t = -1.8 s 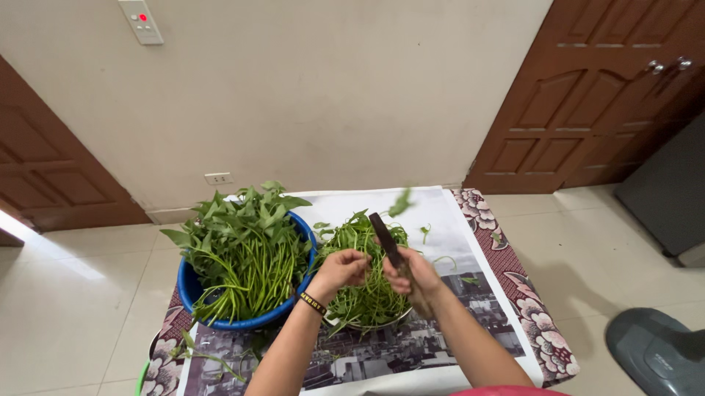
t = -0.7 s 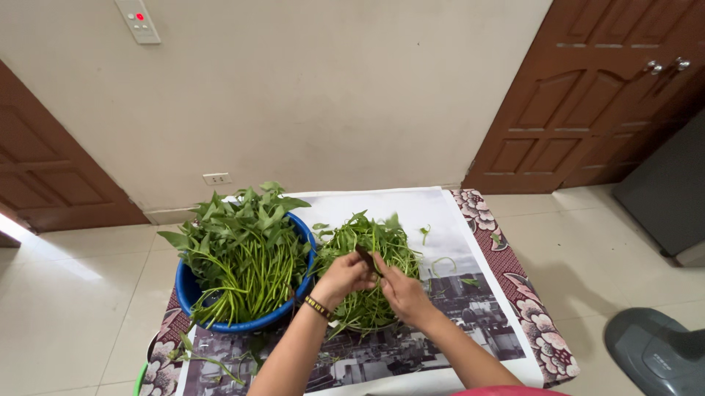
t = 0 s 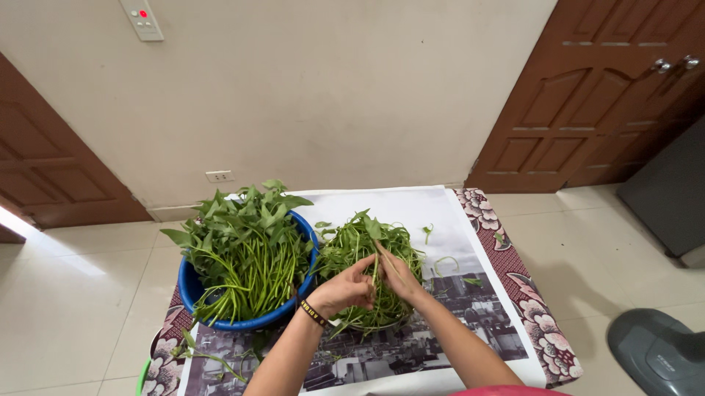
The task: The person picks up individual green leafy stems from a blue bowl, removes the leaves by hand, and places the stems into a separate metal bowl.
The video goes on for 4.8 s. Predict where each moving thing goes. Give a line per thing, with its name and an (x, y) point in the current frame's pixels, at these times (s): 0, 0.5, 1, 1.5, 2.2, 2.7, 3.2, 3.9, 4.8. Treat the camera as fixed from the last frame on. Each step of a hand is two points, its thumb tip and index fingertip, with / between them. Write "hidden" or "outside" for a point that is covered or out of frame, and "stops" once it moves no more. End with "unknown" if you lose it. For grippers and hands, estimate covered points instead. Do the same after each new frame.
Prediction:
dark-bladed knife: (389, 267) (389, 280) (382, 274) (377, 271) (381, 259) (399, 250) (397, 259) (389, 239) (399, 236)
green leafy stem: (376, 256) (361, 237) (366, 243) (366, 246) (375, 255) hidden hidden hidden hidden
green leafy stem: hidden hidden hidden hidden hidden hidden (308, 250) (357, 234) (390, 233)
left hand: (372, 289)/(375, 257) (360, 247)/(362, 246) (362, 252)/(366, 248) (362, 248)/(365, 247) (373, 275)/(374, 245) (294, 257)/(294, 261) (312, 255)/(312, 250) (364, 261)/(360, 254) (354, 261)/(352, 263)
right hand: (383, 256)/(377, 240) (380, 273)/(374, 249) (376, 268)/(371, 242) (378, 275)/(371, 248) (382, 255)/(374, 266) (398, 239)/(392, 225) (393, 248)/(394, 233) (373, 249)/(390, 213) (384, 239)/(386, 226)

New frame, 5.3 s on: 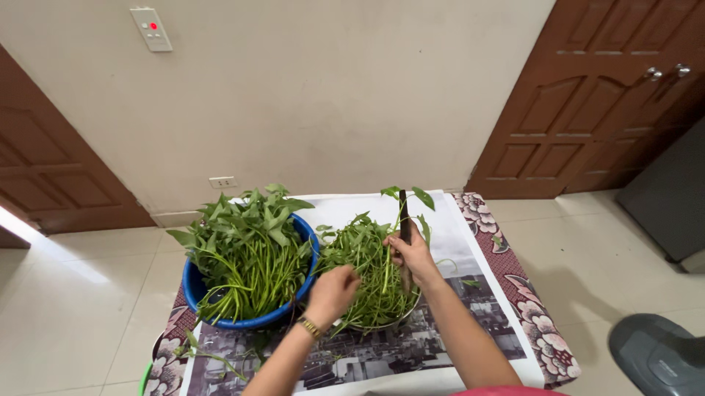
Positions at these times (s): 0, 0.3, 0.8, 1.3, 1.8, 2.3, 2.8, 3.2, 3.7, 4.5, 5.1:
dark-bladed knife: (405, 236) (398, 243) (392, 275) (385, 275) (380, 273) (385, 258) (384, 280) (373, 277) (374, 272) (402, 249) (393, 277)
green leafy stem: (394, 233) (389, 237) (373, 234) (373, 235) (371, 245) (375, 253) (357, 239) (360, 244) (367, 256) hidden hidden
left hand: (357, 283)/(352, 285) (355, 287)/(351, 282) (372, 247)/(373, 245) (374, 247)/(375, 252) (373, 271)/(374, 259) (371, 287)/(374, 248) (360, 256)/(363, 253) (362, 256)/(366, 256) (362, 281)/(359, 248) (350, 262)/(348, 260) (367, 277)/(366, 275)
right hand: (391, 238)/(394, 223) (384, 245)/(389, 224) (387, 272)/(382, 247) (386, 278)/(382, 252) (384, 279)/(379, 252) (386, 253)/(378, 249) (379, 278)/(381, 250) (375, 281)/(370, 252) (375, 263)/(366, 248) (393, 250)/(395, 233) (390, 261)/(379, 268)

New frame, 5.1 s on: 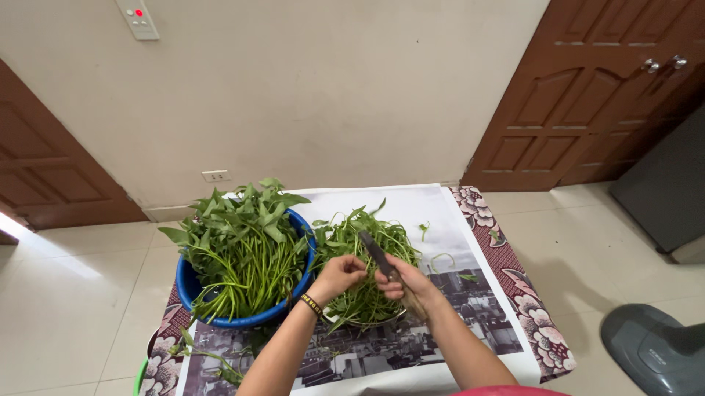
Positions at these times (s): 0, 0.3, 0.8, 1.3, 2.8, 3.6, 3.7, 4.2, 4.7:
dark-bladed knife: (390, 273) (384, 275) (375, 283) (376, 277) (373, 263) (412, 244) (413, 250) (403, 237) (385, 271)
green leafy stem: (358, 242) (355, 242) (363, 243) (362, 247) (362, 256) hidden hidden hidden hidden
split green stem: hidden hidden hidden hidden hidden hidden hidden (393, 251) (368, 238)
left hand: (364, 273)/(363, 271) (362, 264)/(362, 267) (361, 250)/(364, 251) (368, 265)/(369, 262) (358, 274)/(360, 245) (360, 253)/(358, 233) (359, 256)/(358, 245) (392, 267)/(393, 271) (368, 247)/(369, 247)
right hand: (387, 257)/(376, 264) (383, 266)/(375, 253) (378, 290)/(371, 258) (380, 285)/(372, 254) (373, 263)/(366, 241) (399, 252)/(402, 233) (402, 248)/(402, 220) (389, 241)/(390, 219) (390, 278)/(378, 248)

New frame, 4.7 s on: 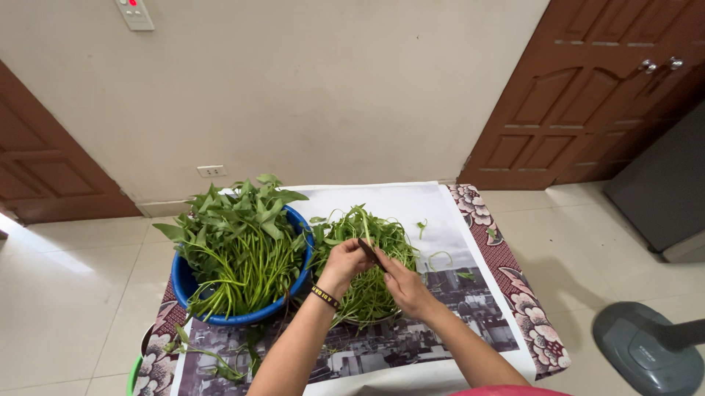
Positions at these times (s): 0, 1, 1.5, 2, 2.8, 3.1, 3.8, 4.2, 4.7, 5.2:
dark-bladed knife: (384, 270) (385, 267) (382, 269) (379, 265) (398, 238) (382, 264) (393, 272) (375, 278) (375, 273) (380, 259)
split green stem: (367, 236) (360, 238) (367, 245) (371, 260) hidden hidden hidden hidden hidden hidden
green leafy stem: hidden hidden hidden hidden (270, 247) (312, 236) (368, 229) (369, 234) (370, 236) (366, 251)
left hand: (367, 245)/(368, 245) (360, 248)/(363, 246) (362, 255)/(367, 247) (372, 278)/(368, 241) (274, 261)/(274, 266) (311, 254)/(309, 253) (362, 250)/(364, 255) (364, 246)/(363, 254) (365, 257)/(365, 257) (362, 279)/(362, 242)
right hand: (389, 276)/(377, 246) (385, 264)/(378, 245) (377, 264)/(371, 241) (379, 253)/(368, 257) (388, 243)/(385, 222) (376, 255)/(366, 240) (385, 273)/(383, 244) (377, 285)/(369, 254) (378, 280)/(370, 250) (376, 255)/(370, 236)

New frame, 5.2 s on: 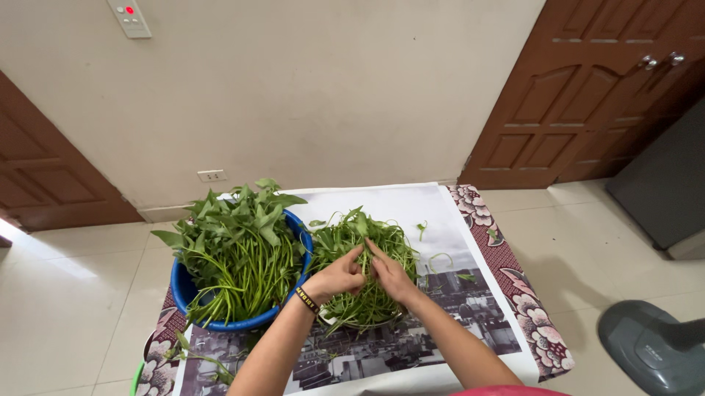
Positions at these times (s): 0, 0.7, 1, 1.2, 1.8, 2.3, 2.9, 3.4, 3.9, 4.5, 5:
dark-bladed knife: (378, 262) (372, 279) (370, 277) (371, 274) (380, 253) (397, 247) (385, 247) (383, 254) (390, 242) (396, 241) (378, 299)
green leafy stem: (363, 254) (355, 239) (354, 244) (357, 252) (372, 253) hidden hidden hidden hidden hidden hidden
green leafy stem: hidden hidden hidden hidden hidden (260, 251) (369, 237) (366, 242) (380, 243) (380, 244) (362, 245)
left hand: (361, 282)/(359, 246) (355, 255)/(356, 252) (355, 263)/(358, 256) (354, 268)/(354, 251) (373, 284)/(364, 238) (264, 266)/(264, 270) (361, 266)/(357, 264) (354, 258)/(356, 260) (295, 313)/(289, 315) (366, 284)/(366, 281) (358, 253)/(362, 253)
right hand: (374, 258)/(368, 239) (372, 286)/(369, 262) (369, 276)/(362, 252) (370, 271)/(362, 251) (377, 242)/(371, 230) (386, 250)/(384, 233) (368, 248)/(375, 226) (369, 260)/(379, 228) (375, 241)/(394, 216) (382, 238)/(388, 223) (380, 307)/(369, 277)

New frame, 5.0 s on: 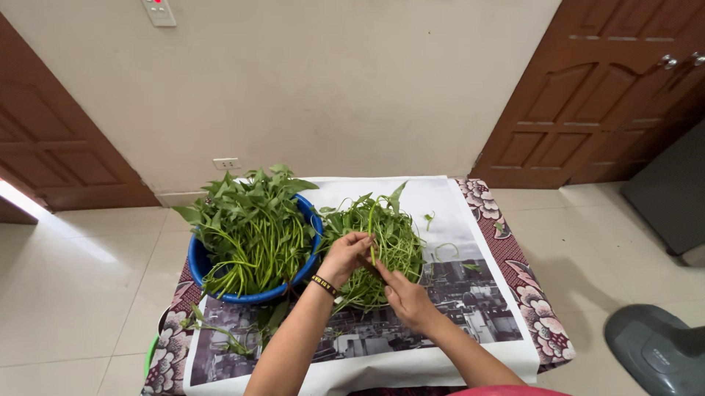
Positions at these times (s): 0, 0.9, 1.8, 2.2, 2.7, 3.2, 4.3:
dark-bladed knife: (387, 280) (379, 260) (386, 249) (371, 273) (377, 258) (376, 251) (374, 259)
green leafy stem: (372, 230) (370, 237) (365, 239) (359, 233) (366, 245) (355, 228) (361, 243)
left hand: (369, 238)/(372, 238) (370, 266)/(370, 248) (367, 274)/(372, 252) (360, 253)/(360, 253) (364, 269)/(362, 243) (361, 254)/(363, 248) (361, 249)/(361, 243)
right hand: (388, 288)/(378, 259) (380, 263)/(372, 239) (388, 236)/(380, 245) (375, 281)/(369, 251) (374, 256)/(369, 236) (375, 241)/(363, 243) (373, 262)/(364, 237)

